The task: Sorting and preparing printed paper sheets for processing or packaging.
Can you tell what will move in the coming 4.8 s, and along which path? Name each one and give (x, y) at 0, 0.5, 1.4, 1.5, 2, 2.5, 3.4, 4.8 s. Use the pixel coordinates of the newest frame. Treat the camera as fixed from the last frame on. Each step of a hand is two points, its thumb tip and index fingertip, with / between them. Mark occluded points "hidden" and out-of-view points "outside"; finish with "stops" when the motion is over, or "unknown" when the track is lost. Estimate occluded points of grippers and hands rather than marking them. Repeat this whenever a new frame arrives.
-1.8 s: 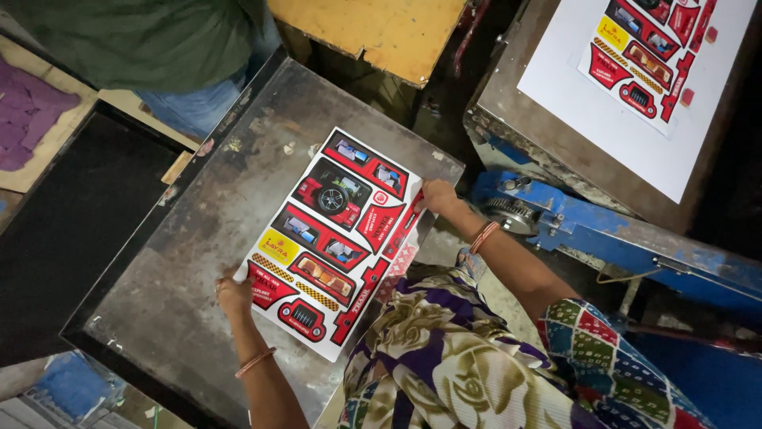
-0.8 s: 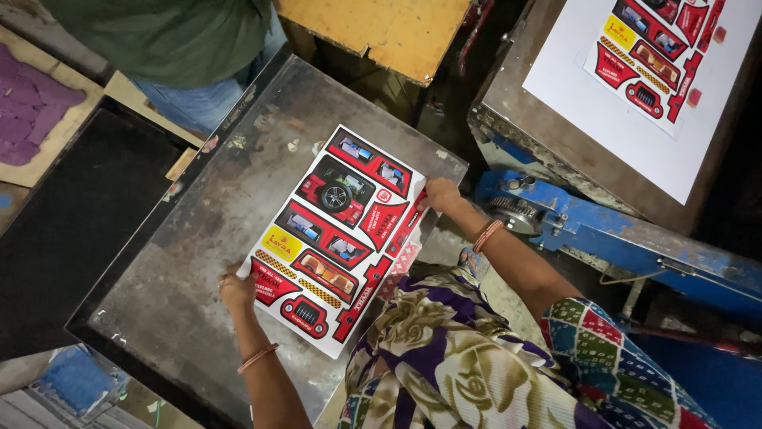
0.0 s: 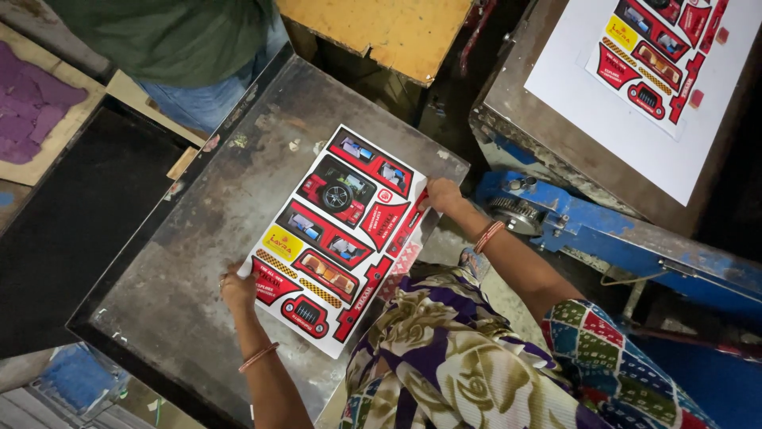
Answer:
right hand: (420, 211)/(431, 189) (423, 213)/(432, 188) (434, 210)/(433, 186) stops

